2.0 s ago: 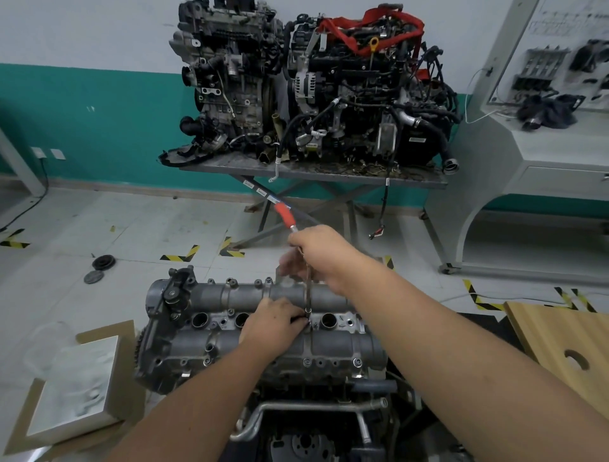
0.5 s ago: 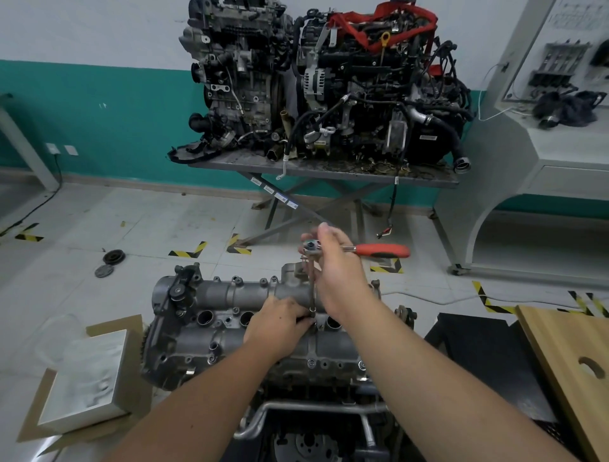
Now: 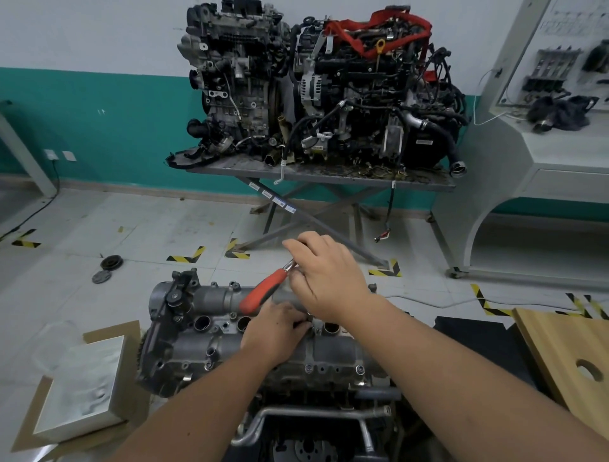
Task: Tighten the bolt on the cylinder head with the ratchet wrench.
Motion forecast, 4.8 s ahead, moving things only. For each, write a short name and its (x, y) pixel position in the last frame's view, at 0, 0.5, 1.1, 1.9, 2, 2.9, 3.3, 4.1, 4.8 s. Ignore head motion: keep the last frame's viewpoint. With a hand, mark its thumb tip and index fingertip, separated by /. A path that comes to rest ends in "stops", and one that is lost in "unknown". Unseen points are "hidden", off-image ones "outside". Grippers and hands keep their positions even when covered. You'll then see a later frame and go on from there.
red-handled ratchet wrench: (275, 279) (275, 242) (325, 276) (272, 255) (275, 243) (272, 274) (269, 249) (287, 290) (267, 247)
right hand: (294, 266)/(290, 246) (289, 241)/(299, 261) (300, 249)/(285, 236) (288, 250)/(292, 250) (291, 243)/(303, 262) (291, 263)/(286, 247) (285, 245)/(295, 259) (298, 268)/(282, 250) (283, 244)/(291, 262)

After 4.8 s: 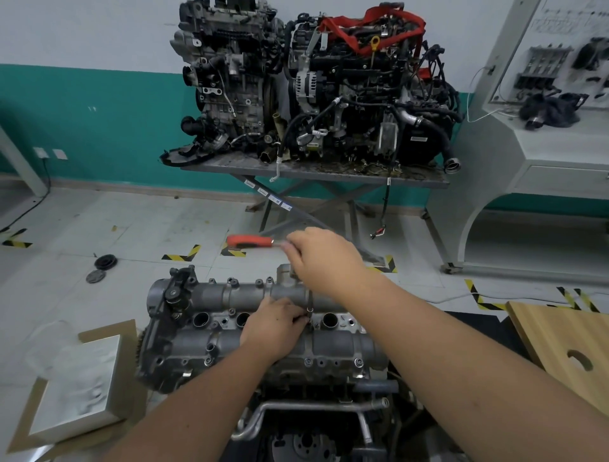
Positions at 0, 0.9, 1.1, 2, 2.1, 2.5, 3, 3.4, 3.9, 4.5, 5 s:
red-handled ratchet wrench: (266, 242) (293, 277) (280, 284) (286, 228) (327, 228) (299, 287) (257, 284) (258, 262) (267, 242) (346, 282) (314, 231)
chrome socket extension bar: (309, 301) hidden hidden (313, 287) (312, 286) hidden hidden hidden hidden (308, 286) (316, 295)
left hand: (305, 313)/(305, 315) (306, 314)/(304, 317) (306, 312)/(307, 311) (306, 315)/(305, 315) (306, 315)/(305, 315) (308, 315)/(304, 307) (305, 312)/(301, 297) (305, 314)/(304, 316) (305, 315)/(304, 315) (304, 315)/(304, 311) (298, 317)/(305, 308)
right hand: (283, 239)/(290, 257) (301, 261)/(292, 236) (292, 270)/(275, 236) (296, 237)/(294, 249) (303, 237)/(303, 241) (299, 262)/(288, 246) (269, 272)/(267, 249) (277, 257)/(288, 252) (276, 240)/(294, 255) (321, 242)/(291, 240) (297, 249)/(300, 249)

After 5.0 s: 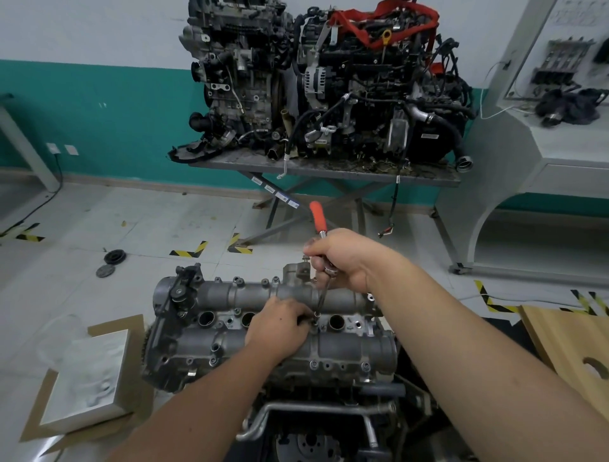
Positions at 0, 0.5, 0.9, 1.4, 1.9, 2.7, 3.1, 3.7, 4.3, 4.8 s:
red-handled ratchet wrench: (322, 231) (329, 236) (274, 265) (346, 228) (299, 240) (326, 233) (343, 239) (298, 272) (291, 237) (346, 263)
chrome socket extension bar: (323, 296) (320, 301) (318, 312) (321, 296) (319, 300) (321, 295) (316, 297) (318, 304) (320, 295) (311, 281)
right hand: (304, 250)/(307, 250) (308, 248)/(307, 250) (277, 270)/(290, 276) (328, 227)/(323, 232) (316, 256)/(285, 252) (318, 256)/(321, 250) (313, 238)/(300, 234) (317, 259)/(310, 246) (300, 253)/(306, 267) (310, 239)/(303, 222)

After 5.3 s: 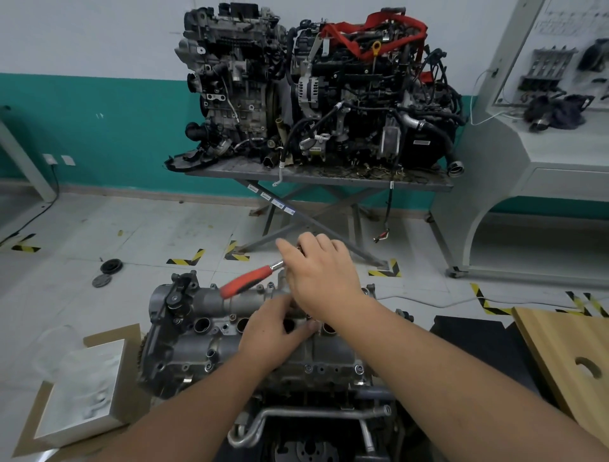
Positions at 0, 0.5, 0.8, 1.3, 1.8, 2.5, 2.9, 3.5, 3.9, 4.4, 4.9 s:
red-handled ratchet wrench: (265, 271) (287, 238) (332, 244) (275, 265) (306, 232) (289, 266) (299, 232) (339, 281) (265, 255) (309, 230) (315, 279)
chrome socket extension bar: (304, 282) (305, 279) (301, 293) (310, 283) (304, 296) (321, 280) (309, 290) (307, 301) (308, 283) (305, 291) (306, 286)
left hand: (318, 317)/(306, 300) (305, 246)/(307, 252) (331, 250)/(313, 260) (294, 238)/(318, 234) (312, 252)/(315, 260) (310, 240)/(333, 238) (314, 242)/(318, 254) (332, 268)/(312, 266) (284, 238)/(310, 244) (313, 246)/(314, 258) (331, 251)/(331, 242)
right hand: (293, 264)/(284, 238) (294, 273)/(291, 268) (296, 302)/(306, 314) (308, 307)/(310, 307) (299, 311)/(306, 315) (310, 311)/(308, 305) (302, 307)/(310, 308) (303, 301)/(309, 303) (309, 311)/(310, 311) (299, 309)/(308, 308) (311, 308)/(307, 306)

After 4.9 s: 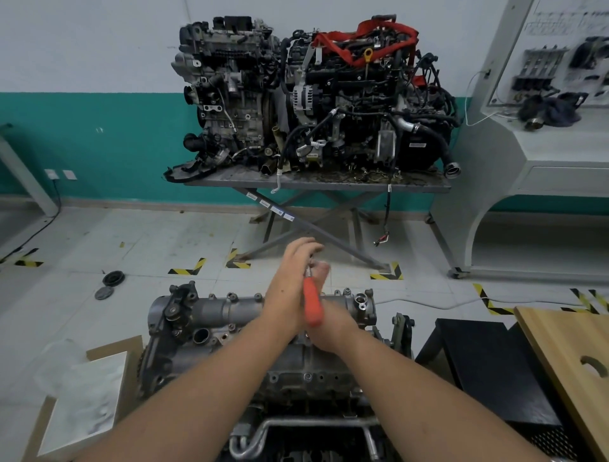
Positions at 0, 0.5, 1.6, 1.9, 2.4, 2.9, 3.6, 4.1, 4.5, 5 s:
red-handled ratchet wrench: (310, 287) (266, 250) (260, 280) (315, 245) (323, 245) (342, 229) (425, 302) outside outside outside
chrome socket extension bar: (303, 294) (303, 289) (303, 292) (302, 303) (307, 276) (322, 264) (379, 307) (544, 414) outside outside
left hand: (325, 259)/(326, 249) (286, 235)/(307, 256) (280, 248)/(312, 255) (323, 247)/(314, 277) (323, 267)/(322, 280) (340, 253)/(341, 273) (373, 315)/(370, 330) (523, 405)/(531, 433) outside outside
right hand: (309, 315)/(306, 313) (298, 314)/(307, 313) (306, 319)/(309, 318) (299, 320)/(307, 321) (314, 320)/(308, 316) (321, 307)/(315, 301) (433, 283)/(452, 315) outside/(586, 433) outside outside

